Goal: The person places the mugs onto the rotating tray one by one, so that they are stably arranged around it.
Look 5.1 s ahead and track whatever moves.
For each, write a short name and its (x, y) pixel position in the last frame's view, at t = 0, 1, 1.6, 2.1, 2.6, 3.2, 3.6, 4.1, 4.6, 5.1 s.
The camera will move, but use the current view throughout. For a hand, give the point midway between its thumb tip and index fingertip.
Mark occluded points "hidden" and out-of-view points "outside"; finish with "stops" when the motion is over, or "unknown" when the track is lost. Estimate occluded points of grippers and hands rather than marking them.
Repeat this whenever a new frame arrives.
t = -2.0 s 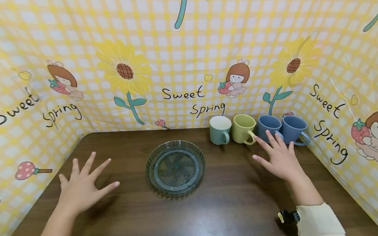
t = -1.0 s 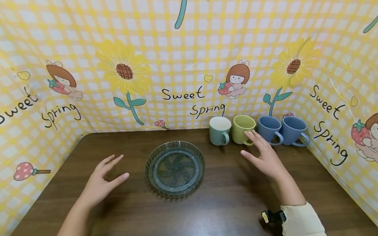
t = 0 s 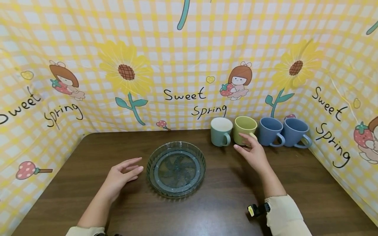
left hand: (136, 163) (141, 162) (143, 163) stops
right hand: (229, 140) (222, 140) (218, 141) (221, 141) (225, 140) (227, 140) (224, 139) (224, 138) (222, 137) (221, 136)

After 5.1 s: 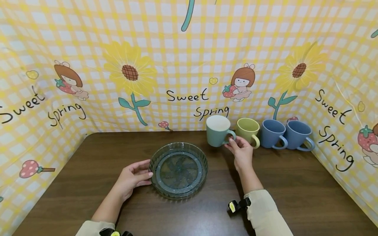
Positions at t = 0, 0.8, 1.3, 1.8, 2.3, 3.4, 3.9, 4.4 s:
teal mug with white interior: (217, 131) (211, 129) (202, 130) (195, 130) (191, 132) (179, 141) (176, 143) (177, 144)
right hand: (223, 137) (218, 136) (210, 136) (205, 136) (200, 136) (190, 142) (186, 144) (186, 145)

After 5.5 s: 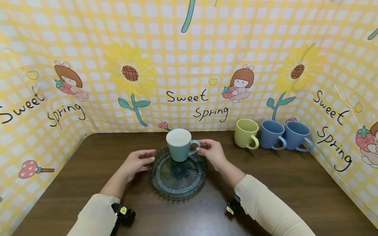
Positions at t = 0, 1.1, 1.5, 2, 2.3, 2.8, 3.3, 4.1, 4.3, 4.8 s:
teal mug with white interior: (179, 145) (177, 145) (175, 145) (172, 146) (171, 146) (170, 147) stops
left hand: (150, 154) (150, 156) (149, 159) (148, 162) stops
right hand: (190, 145) (197, 146) (199, 148) (206, 148) (209, 147) (218, 146) (226, 145) (238, 144) (241, 144) (246, 144)

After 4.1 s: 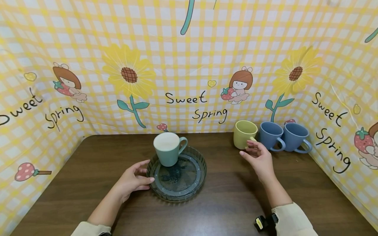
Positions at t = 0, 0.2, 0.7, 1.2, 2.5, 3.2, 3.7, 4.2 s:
right hand: (237, 146) (240, 145) (245, 145) stops

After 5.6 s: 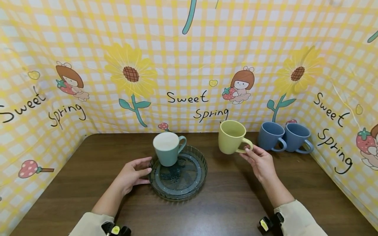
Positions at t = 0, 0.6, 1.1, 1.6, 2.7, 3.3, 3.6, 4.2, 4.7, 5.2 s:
yellow-green mug: (232, 137) (227, 137) (223, 137) (217, 137) (204, 138) (197, 140) (193, 142) (190, 145) (187, 147) (187, 147)
right hand: (238, 147) (235, 147) (231, 147) (226, 147) (214, 147) (207, 149) (204, 150) (200, 152) (196, 154) (196, 155)

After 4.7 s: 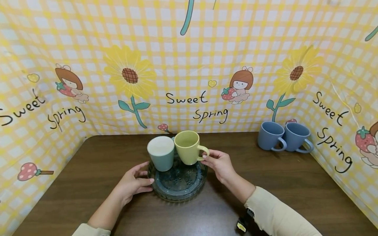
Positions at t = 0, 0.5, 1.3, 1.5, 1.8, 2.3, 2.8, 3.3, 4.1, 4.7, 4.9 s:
left hand: (146, 170) (146, 170) (146, 171) (144, 170) (142, 165) (143, 163) (146, 163) (145, 164) stops
right hand: (196, 154) (196, 155) (196, 155) (197, 155) (199, 154) (203, 154) (208, 152) (215, 152) (228, 151) (238, 148) (241, 148)

